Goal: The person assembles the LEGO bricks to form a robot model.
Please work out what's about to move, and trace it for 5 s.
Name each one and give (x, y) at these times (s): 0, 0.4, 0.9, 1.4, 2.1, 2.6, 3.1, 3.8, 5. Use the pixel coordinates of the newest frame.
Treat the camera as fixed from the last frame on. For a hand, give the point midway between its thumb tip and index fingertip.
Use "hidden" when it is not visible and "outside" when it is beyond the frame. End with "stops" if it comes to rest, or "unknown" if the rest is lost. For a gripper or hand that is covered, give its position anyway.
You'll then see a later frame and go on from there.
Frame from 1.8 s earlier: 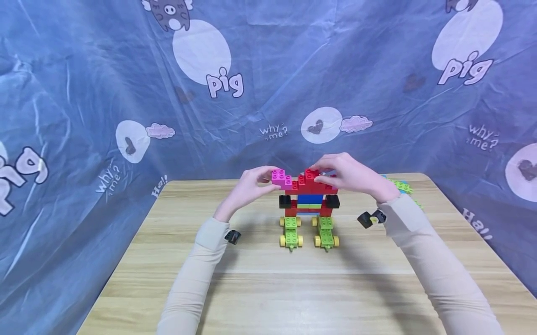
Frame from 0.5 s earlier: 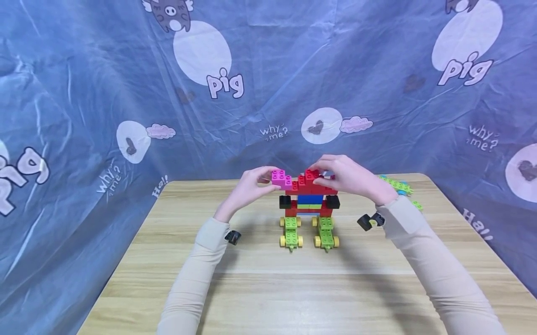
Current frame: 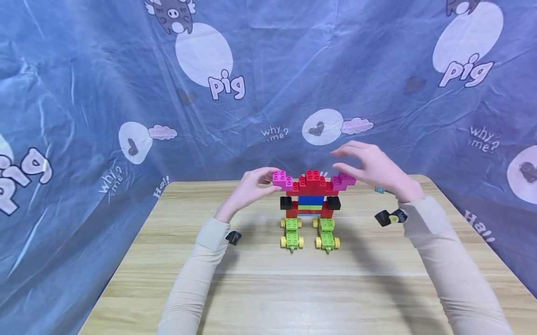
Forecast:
small lime green square brick: (415, 208) (415, 208) (415, 208) (413, 209) (414, 207) (417, 208) (420, 201) (408, 176) (359, 160)
right hand: (341, 163) (384, 159) (417, 178) (425, 201) (423, 209) (426, 209) (429, 202) (418, 177) (369, 163)

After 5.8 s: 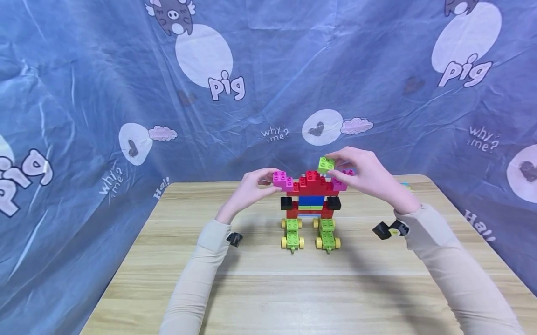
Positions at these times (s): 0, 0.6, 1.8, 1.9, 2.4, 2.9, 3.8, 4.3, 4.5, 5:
small lime green square brick: (326, 166) (318, 169) (314, 171) stops
right hand: (334, 167) (325, 171) (320, 172) (320, 172) (320, 171) (320, 172) (319, 174) (328, 166) (342, 157) (382, 155)

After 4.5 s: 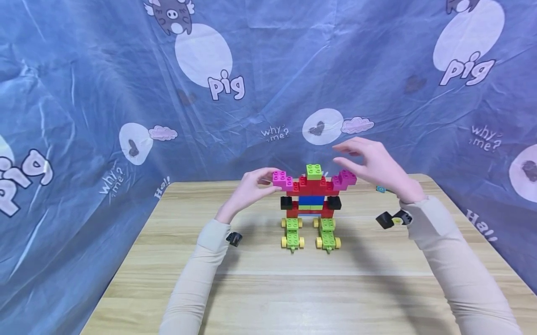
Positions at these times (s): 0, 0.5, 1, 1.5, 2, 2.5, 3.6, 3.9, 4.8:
green car base with blue wheels: (381, 189) (381, 189) (381, 189) (390, 180) (393, 189) (395, 199) (399, 206) (400, 208) (403, 195)
right hand: (342, 157) (382, 155) (400, 174) (401, 189) (406, 192) (409, 201) (409, 207) (410, 210) (413, 195)

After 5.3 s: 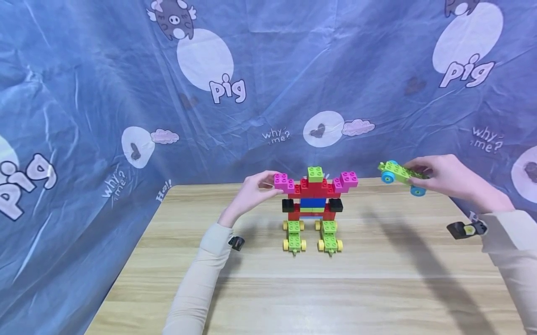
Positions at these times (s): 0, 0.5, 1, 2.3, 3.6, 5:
green car base with blue wheels: (403, 175) (388, 166) (368, 161) (323, 166) (317, 170) (315, 170)
right hand: (415, 177) (400, 166) (378, 161) (331, 165) (323, 169) (320, 171)

